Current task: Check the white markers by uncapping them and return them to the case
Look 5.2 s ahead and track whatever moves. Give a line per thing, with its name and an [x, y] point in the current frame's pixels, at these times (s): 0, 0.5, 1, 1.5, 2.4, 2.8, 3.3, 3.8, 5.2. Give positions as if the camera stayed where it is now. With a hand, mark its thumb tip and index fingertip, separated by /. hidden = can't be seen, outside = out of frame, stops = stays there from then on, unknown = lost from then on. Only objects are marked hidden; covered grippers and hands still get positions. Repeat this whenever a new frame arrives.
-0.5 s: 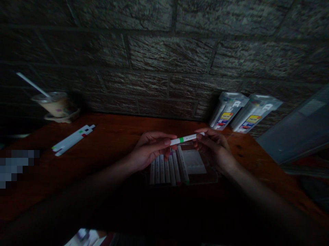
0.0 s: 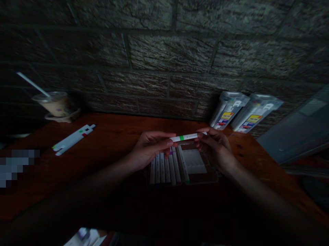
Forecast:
white marker with green band: [188, 137] [187, 136] [189, 135] [188, 137] [184, 139] [184, 140] [184, 149] [183, 152] [176, 138]
left hand: [174, 144]/[176, 135] [173, 137]/[176, 134] [174, 140]/[177, 133] [174, 139]/[176, 137] [175, 141]/[174, 139] [175, 143]/[175, 140] [179, 152]/[181, 149] [180, 155]/[181, 153] [168, 133]/[168, 135]
right hand: [198, 135]/[198, 132] [199, 133]/[199, 131] [200, 133]/[200, 130] [199, 133]/[199, 132] [194, 138]/[195, 137] [193, 139]/[193, 138] [183, 154]/[181, 150] [183, 154]/[180, 153] [195, 141]/[189, 136]

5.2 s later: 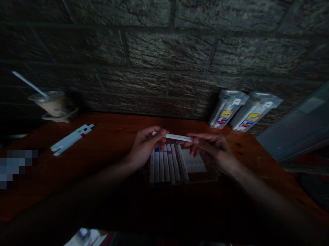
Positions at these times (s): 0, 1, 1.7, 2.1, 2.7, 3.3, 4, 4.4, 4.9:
white marker with green band: [175, 137] [185, 132] [184, 135] [183, 144] [184, 150] [180, 144] [176, 136] [178, 134] [184, 134]
left hand: [167, 133]/[168, 135] [167, 133]/[174, 129] [171, 136]/[175, 132] [176, 145]/[176, 142] [178, 152]/[182, 150] [175, 142]/[175, 142] [168, 132]/[168, 133] [165, 130]/[169, 130] [168, 133]/[175, 131]
right hand: [194, 140]/[188, 135] [201, 130]/[199, 127] [198, 132]/[197, 132] [185, 147]/[184, 145] [181, 154]/[181, 152] [184, 147]/[184, 145] [192, 138]/[188, 135] [197, 133]/[194, 137] [200, 128]/[200, 132]

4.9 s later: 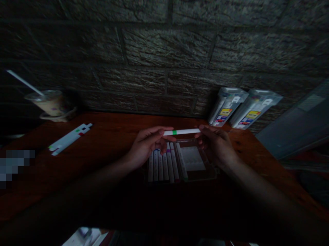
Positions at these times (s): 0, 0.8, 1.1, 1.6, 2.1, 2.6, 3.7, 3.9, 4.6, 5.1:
white marker with green band: [182, 132] [186, 132] [184, 133] [182, 134] [181, 139] [183, 149] [178, 143] [176, 140] [172, 135] [176, 132]
left hand: [166, 131]/[173, 129] [170, 134]/[176, 128] [170, 133]/[174, 130] [171, 135]/[172, 133] [173, 140]/[172, 138] [177, 151]/[180, 149] [175, 141]/[174, 141] [169, 134]/[170, 137] [162, 129]/[165, 132] [164, 129]/[167, 130]
right hand: [199, 126]/[199, 130] [199, 126]/[200, 130] [200, 125]/[201, 130] [198, 128]/[198, 133] [186, 140]/[187, 138] [180, 153]/[178, 150] [183, 146]/[182, 143] [184, 144]/[184, 141] [190, 140]/[187, 135] [193, 133]/[190, 130]

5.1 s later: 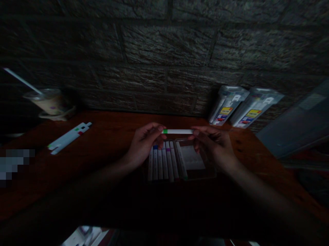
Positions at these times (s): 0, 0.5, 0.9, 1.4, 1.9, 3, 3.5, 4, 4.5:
white marker with green band: [175, 131] [183, 128] [183, 128] [181, 133] [181, 139] [180, 142] [177, 137] [174, 135] [176, 133]
left hand: [164, 128]/[166, 129] [164, 129]/[171, 125] [167, 130]/[172, 126] [170, 134]/[171, 132] [174, 141]/[174, 140] [175, 143]/[177, 142] [168, 133]/[171, 135] [166, 132]/[167, 134] [163, 128]/[169, 131]
right hand: [193, 132]/[190, 129] [199, 124]/[198, 127] [199, 124]/[198, 129] [192, 132]/[192, 133] [184, 142]/[185, 140] [182, 144]/[183, 142] [186, 140]/[185, 138] [190, 136]/[188, 136] [195, 130]/[191, 135]

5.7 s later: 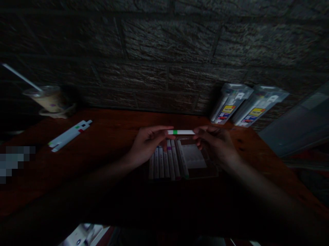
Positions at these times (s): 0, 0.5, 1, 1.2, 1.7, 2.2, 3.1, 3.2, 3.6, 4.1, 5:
white marker with green band: [184, 132] [184, 137] [183, 144] [184, 146] [182, 144] [177, 136] [182, 129] [182, 129] [184, 129] [183, 133] [183, 144]
left hand: [171, 132]/[175, 128] [175, 138]/[176, 135] [178, 146]/[178, 145] [179, 148]/[182, 146] [180, 145]/[179, 143] [169, 131]/[170, 132] [166, 128]/[176, 127] [166, 128]/[176, 126] [167, 128]/[176, 125] [170, 130]/[175, 129] [178, 147]/[177, 145]
right hand: [194, 130]/[195, 131] [188, 136]/[190, 137] [182, 149]/[183, 147] [181, 150]/[182, 149] [182, 148]/[181, 144] [187, 140]/[188, 138] [199, 123]/[196, 134] [200, 122]/[197, 134] [200, 121]/[198, 133] [193, 130]/[193, 131] [182, 147]/[184, 144]

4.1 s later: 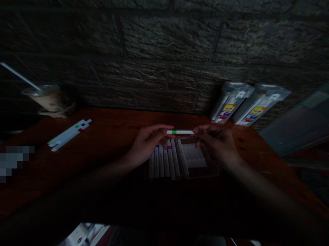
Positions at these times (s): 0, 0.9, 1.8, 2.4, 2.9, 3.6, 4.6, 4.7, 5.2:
white marker with green band: [183, 132] [183, 144] [178, 131] [176, 130] [184, 128] [184, 130] [185, 141] [185, 142] [184, 144]
left hand: [170, 129]/[175, 128] [179, 146]/[177, 144] [169, 129]/[172, 130] [166, 125]/[171, 127] [166, 127]/[176, 124] [171, 130]/[176, 127] [177, 143]/[178, 140] [178, 144]/[178, 141] [178, 146]/[180, 144]
right hand: [193, 129]/[194, 130] [183, 146]/[185, 143] [190, 134]/[189, 132] [196, 128]/[190, 130] [199, 123]/[200, 127] [199, 125]/[200, 128] [185, 143]/[187, 141] [184, 145]/[187, 142] [182, 147]/[187, 144]

